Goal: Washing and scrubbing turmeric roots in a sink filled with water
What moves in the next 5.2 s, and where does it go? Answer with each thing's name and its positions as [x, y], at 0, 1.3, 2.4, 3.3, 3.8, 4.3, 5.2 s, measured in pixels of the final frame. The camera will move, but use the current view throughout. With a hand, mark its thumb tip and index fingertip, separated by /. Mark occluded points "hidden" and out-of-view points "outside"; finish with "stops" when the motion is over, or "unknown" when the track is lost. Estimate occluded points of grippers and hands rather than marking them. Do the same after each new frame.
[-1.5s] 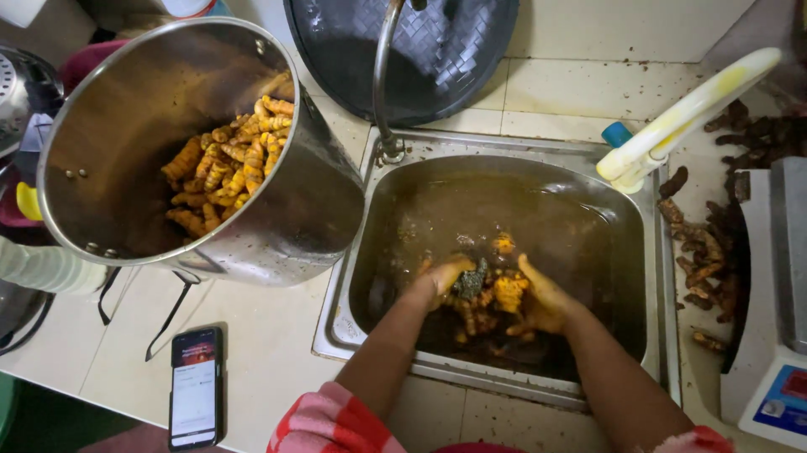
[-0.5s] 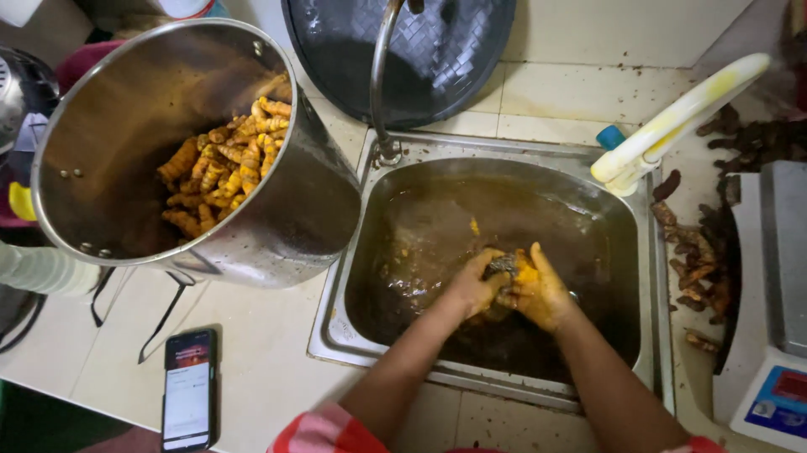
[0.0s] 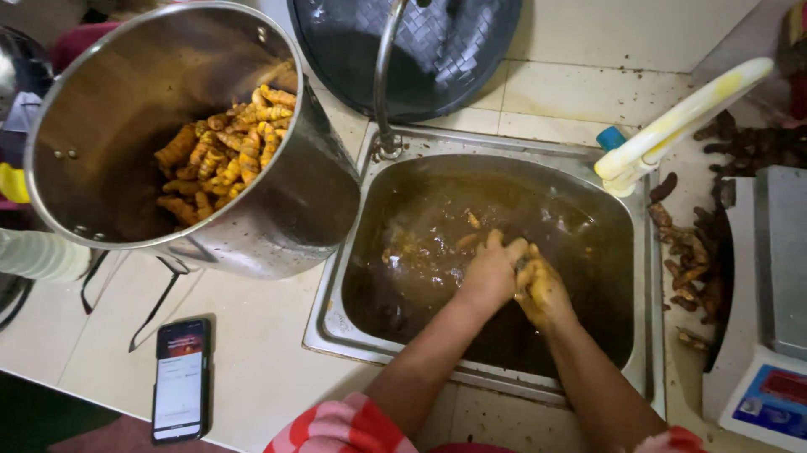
knobby orange turmeric root: [532, 279] [514, 275] [527, 270] [539, 270] [519, 290] [522, 292] [552, 277]
thin metal spoon: hidden hidden hidden [493, 237] [529, 322] [485, 237] hidden
left hand: [533, 270]/[521, 254] [490, 261]/[484, 259] [487, 355]/[476, 342] [460, 265]/[467, 261] [506, 306]/[529, 288] [473, 237]/[486, 204] [508, 277]/[503, 258]
right hand: [536, 244]/[520, 255] [525, 254]/[518, 257] [531, 266]/[526, 251] [552, 260]/[536, 248] [514, 260]/[505, 268] [537, 279]/[519, 263] [555, 294]/[563, 257]

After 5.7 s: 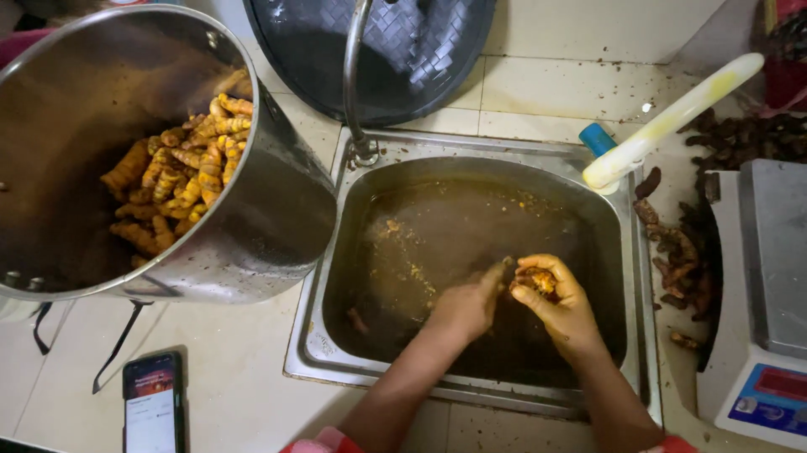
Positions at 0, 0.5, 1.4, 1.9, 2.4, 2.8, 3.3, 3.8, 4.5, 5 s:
knobby orange turmeric root: [536, 282] [559, 280] [561, 293] [572, 288] [564, 288] [578, 294] [587, 286] [577, 295] [557, 284] [528, 277]
thin metal spoon: hidden [439, 304] [428, 305] [434, 308] [440, 311] [444, 313] [505, 240] [442, 304] [418, 266] [433, 292]
left hand: [500, 292]/[505, 268] [524, 303]/[533, 293] [529, 300]/[503, 318] [482, 229]/[482, 240] [531, 302]/[525, 318] [546, 294]/[532, 314] [515, 251]/[512, 260] [530, 303]/[538, 301] [478, 243]/[473, 236] [507, 277]/[512, 272]
right hand: [516, 290]/[525, 262] [563, 289]/[558, 254] [535, 303]/[555, 286] [547, 289]/[571, 276] [541, 303]/[569, 278] [545, 288]/[572, 287] [569, 299]/[590, 276] [542, 302]/[578, 286] [585, 263]/[557, 263] [545, 249]/[520, 260]

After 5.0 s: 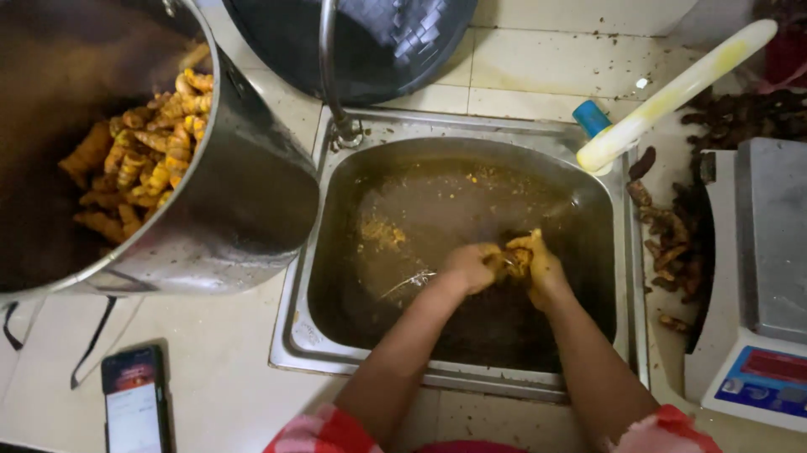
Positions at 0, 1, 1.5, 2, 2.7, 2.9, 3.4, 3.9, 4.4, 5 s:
knobby orange turmeric root: [518, 260] [515, 248] [521, 248] [521, 244] [517, 253] [513, 250] [539, 254] [530, 257] [532, 265] [525, 260]
thin metal spoon: [422, 277] [419, 266] [427, 271] [425, 270] [432, 273] [433, 269] [407, 261] [487, 231] [520, 266] [427, 257]
left hand: [497, 261]/[502, 256] [496, 243]/[490, 249] [503, 247]/[502, 254] [502, 251]/[494, 248] [510, 254]/[504, 257] [509, 254]/[502, 261] [465, 238]/[462, 234] [481, 235]/[489, 235] [515, 258]/[499, 265] [507, 254]/[488, 246]
right hand: [535, 232]/[510, 243] [495, 256]/[505, 236] [501, 255]/[511, 236] [502, 254]/[519, 232] [498, 264]/[507, 237] [504, 260]/[505, 234] [556, 232]/[539, 226] [564, 220]/[530, 239] [565, 222]/[523, 253] [526, 233]/[520, 240]

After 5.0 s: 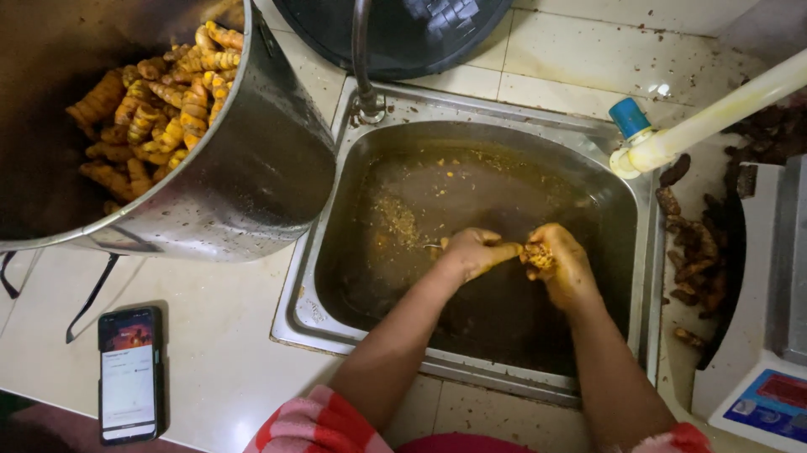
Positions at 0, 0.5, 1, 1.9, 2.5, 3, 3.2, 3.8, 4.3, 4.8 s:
knobby orange turmeric root: [537, 258] [540, 255] [542, 253] [543, 261] [534, 259] [543, 257] [536, 253] [541, 240] [534, 238] [541, 238]
thin metal spoon: [438, 245] [521, 252] [486, 250] [427, 247] [443, 252] [522, 236] [521, 235] hidden hidden [445, 249]
left hand: [521, 251]/[501, 240] [516, 255]/[500, 247] [521, 252]/[504, 245] [502, 217]/[494, 228] [511, 242]/[507, 238] [514, 235]/[505, 244] [514, 235]/[503, 241] [520, 243]/[504, 251] [516, 237]/[506, 257] [526, 255]/[515, 271]
right hand: [542, 231]/[534, 238] [515, 266]/[530, 245] [513, 259]/[530, 250] [580, 224]/[536, 231] [535, 234]/[530, 242] [591, 223]/[528, 229] [551, 226]/[530, 231] [522, 246]/[531, 228] [526, 247]/[530, 225] [533, 248]/[540, 229]

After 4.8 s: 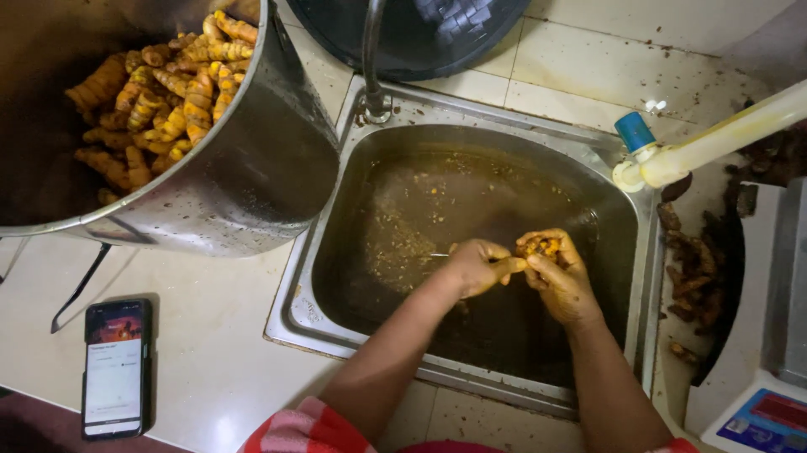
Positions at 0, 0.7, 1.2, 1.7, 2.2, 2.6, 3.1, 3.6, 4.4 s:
knobby orange turmeric root: [541, 248] [547, 244] [541, 251] [554, 252] [545, 253] [536, 256] [525, 260] stops
thin metal spoon: [444, 254] [441, 263] [438, 265] [452, 267] [429, 259] [437, 251] [446, 240] [429, 246] [423, 253]
left hand: [524, 264]/[513, 280] [530, 254]/[515, 278] [526, 251]/[517, 272] [531, 239]/[529, 242] [494, 223]/[483, 219] [487, 254]/[485, 251] [482, 225]/[487, 223] [504, 238]/[505, 243] [494, 231]/[494, 231]
right hand: [532, 257]/[540, 239] [537, 252]/[550, 235] [529, 255]/[540, 244] [536, 246]/[555, 243] [590, 237]/[546, 235] [513, 257]/[524, 265] [548, 233]/[526, 246] [516, 259]/[517, 238] [545, 239]/[521, 239]

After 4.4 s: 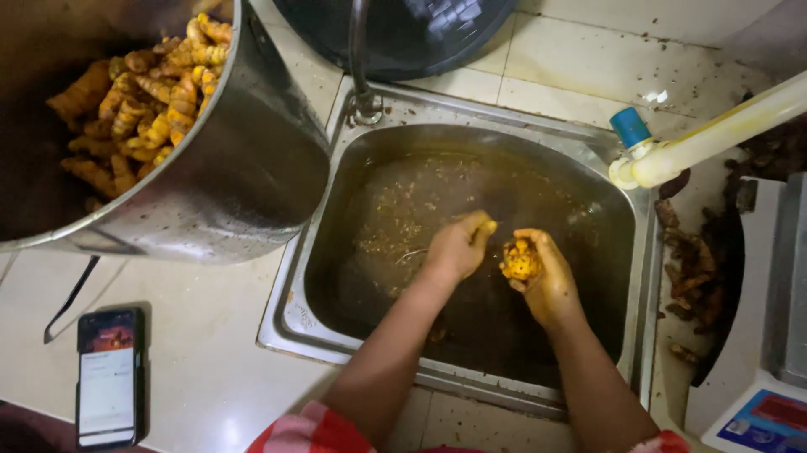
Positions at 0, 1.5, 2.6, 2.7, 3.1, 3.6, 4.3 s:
knobby orange turmeric root: [520, 259] [520, 255] [531, 253] [529, 255] [528, 258] [527, 274] [523, 267]
thin metal spoon: [420, 252] hidden [506, 230] [506, 229] [507, 247] [451, 257] [438, 258]
left hand: [491, 227]/[491, 228] [501, 246]/[505, 250] [495, 229]/[497, 230] [498, 227]/[499, 229] [513, 249]/[514, 256] [520, 262]/[522, 260] [511, 251]/[516, 256]
right hand: [542, 235]/[519, 235] [501, 262]/[512, 244] [548, 230]/[527, 236] [545, 232]/[524, 238] [545, 232]/[522, 242] [528, 239]/[517, 258] [551, 229]/[518, 251]

